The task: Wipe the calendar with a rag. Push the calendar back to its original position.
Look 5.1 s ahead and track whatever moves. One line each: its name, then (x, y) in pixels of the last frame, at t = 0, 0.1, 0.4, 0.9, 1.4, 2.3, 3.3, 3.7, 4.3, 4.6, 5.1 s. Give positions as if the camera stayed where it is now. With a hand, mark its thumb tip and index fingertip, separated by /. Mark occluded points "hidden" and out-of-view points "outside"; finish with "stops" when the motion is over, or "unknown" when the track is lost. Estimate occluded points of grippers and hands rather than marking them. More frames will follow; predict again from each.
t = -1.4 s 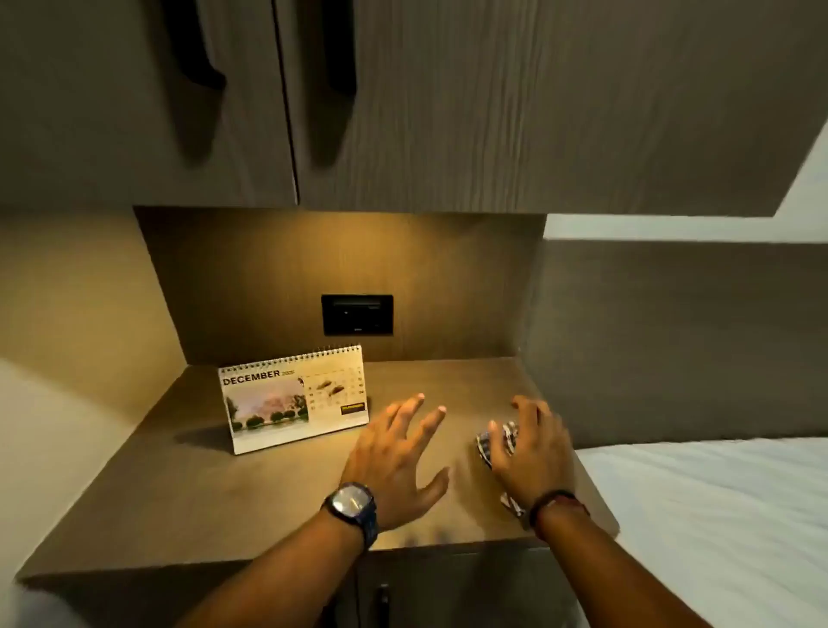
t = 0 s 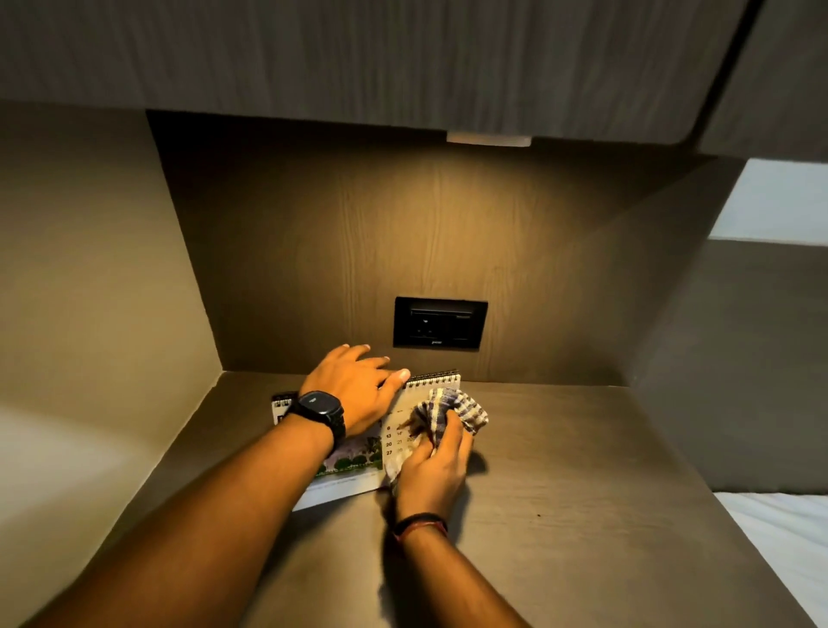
checkered rag: (446, 414) (419, 422) (424, 431) (436, 442) (414, 435) (397, 456) (417, 432) (410, 434) (565, 463) (647, 510) (672, 551)
left hand: (404, 373)/(397, 372) (403, 373)/(400, 371) (403, 372)/(403, 369) (403, 372)/(403, 367) (403, 374)/(403, 367) (408, 393)/(406, 346) (407, 392)/(411, 345) (405, 388)/(411, 345) (512, 463)/(498, 381) (604, 600)/(568, 503) (535, 521)/(489, 441)
right hand: (429, 442)/(446, 410) (409, 454)/(418, 414) (426, 461)/(425, 425) (433, 468)/(441, 439) (418, 462)/(423, 428) (403, 475)/(401, 442) (417, 452)/(425, 423) (407, 454)/(412, 423) (575, 475)/(570, 445) (669, 531)/(659, 497) (572, 492)/(597, 462)

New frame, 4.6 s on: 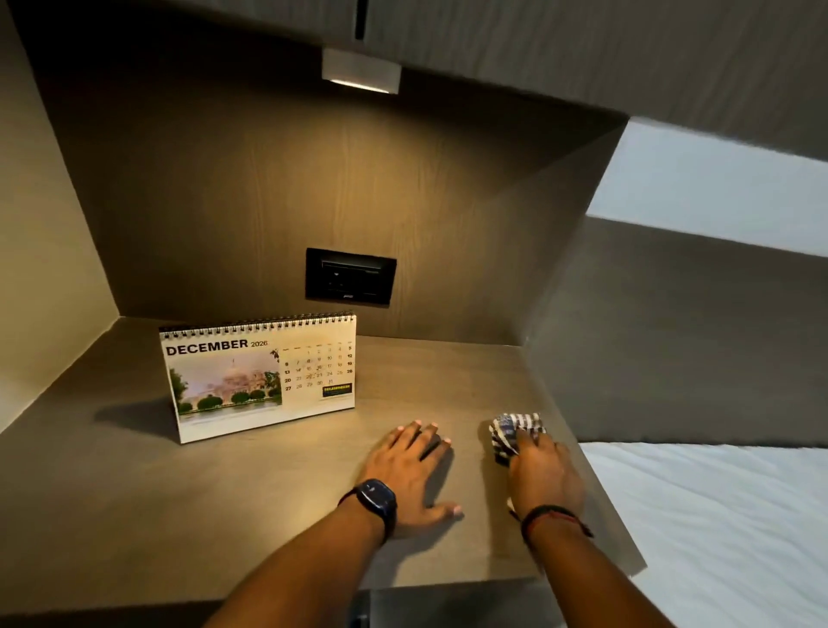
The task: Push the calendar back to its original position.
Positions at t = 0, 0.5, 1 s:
checkered rag: (514, 440) (528, 471) (528, 471)
left hand: (463, 506)/(448, 434) (410, 444)/(379, 378) (216, 337)/(164, 338)
right hand: (524, 453)/(522, 427) (447, 421)/(473, 399) (330, 324)/(335, 329)

